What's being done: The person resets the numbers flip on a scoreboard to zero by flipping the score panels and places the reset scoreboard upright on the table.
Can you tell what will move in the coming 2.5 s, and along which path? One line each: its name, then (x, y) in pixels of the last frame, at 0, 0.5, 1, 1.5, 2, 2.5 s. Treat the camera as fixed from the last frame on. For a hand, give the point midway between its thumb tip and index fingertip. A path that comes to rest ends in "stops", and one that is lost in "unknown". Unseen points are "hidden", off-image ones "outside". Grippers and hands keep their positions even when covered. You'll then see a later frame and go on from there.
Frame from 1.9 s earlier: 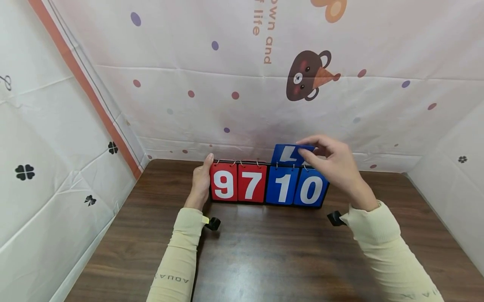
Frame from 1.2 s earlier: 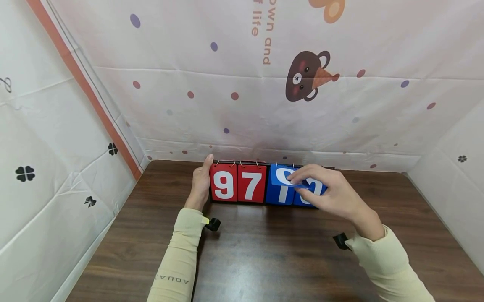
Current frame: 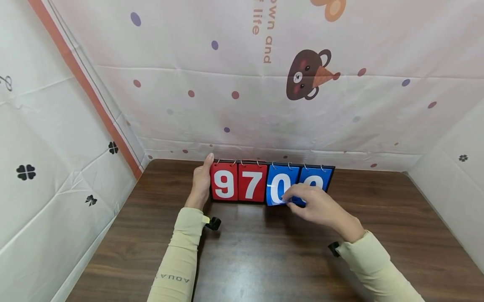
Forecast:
right hand: (288, 206) (287, 207) (286, 210) (284, 207) (273, 187) (263, 163)

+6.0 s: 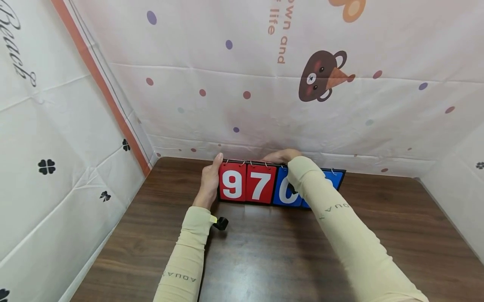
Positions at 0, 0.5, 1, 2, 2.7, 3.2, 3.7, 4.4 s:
red 7/6 number card: hidden hidden (261, 159) (259, 157) (260, 149) (261, 144) (262, 144) (261, 150)

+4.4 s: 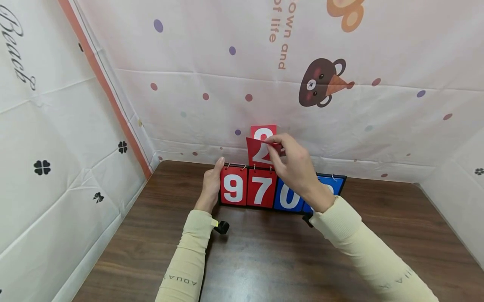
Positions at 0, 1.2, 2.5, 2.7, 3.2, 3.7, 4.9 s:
red 7/6 number card: (260, 152) (260, 186) stops
right hand: (268, 146) (259, 209) (262, 214) (262, 214) (262, 215) (260, 214) (281, 144)

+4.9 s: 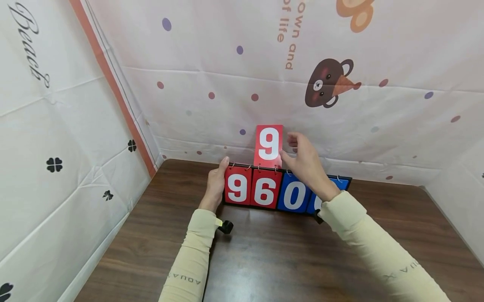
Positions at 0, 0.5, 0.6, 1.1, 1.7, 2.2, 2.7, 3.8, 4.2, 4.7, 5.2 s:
red 6/5 number card: (268, 146) (269, 146) (268, 146) (268, 146) (269, 146) (270, 142) (272, 141) (267, 153) (266, 165) (265, 179) (266, 187)
right hand: (286, 144) (283, 141) (283, 142) (277, 141) (278, 134) (281, 129) (284, 125) (277, 145) (275, 162) (268, 194) (267, 210)

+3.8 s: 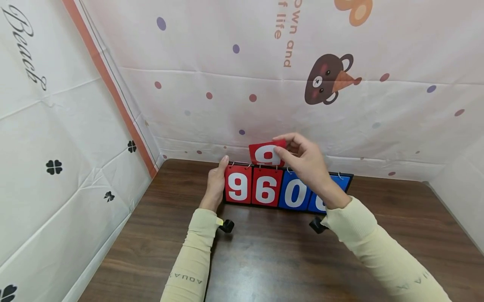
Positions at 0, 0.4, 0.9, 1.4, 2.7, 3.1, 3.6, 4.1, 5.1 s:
red 6/5 number card: (267, 153) (266, 165) (266, 179) (266, 187) stops
right hand: (277, 144) (274, 161) (268, 195) (268, 210) (264, 211) (258, 193) (258, 161) (261, 153) (260, 161)

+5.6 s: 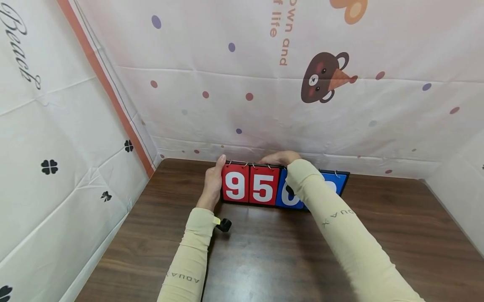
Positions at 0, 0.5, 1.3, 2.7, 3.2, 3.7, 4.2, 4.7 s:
red 5/4 number card: hidden hidden hidden (260, 157) (260, 149) (262, 144) (264, 141) (267, 154)
right hand: (263, 163) (261, 163) (267, 164) (268, 155) (269, 140) (273, 132) (275, 129) (277, 151)

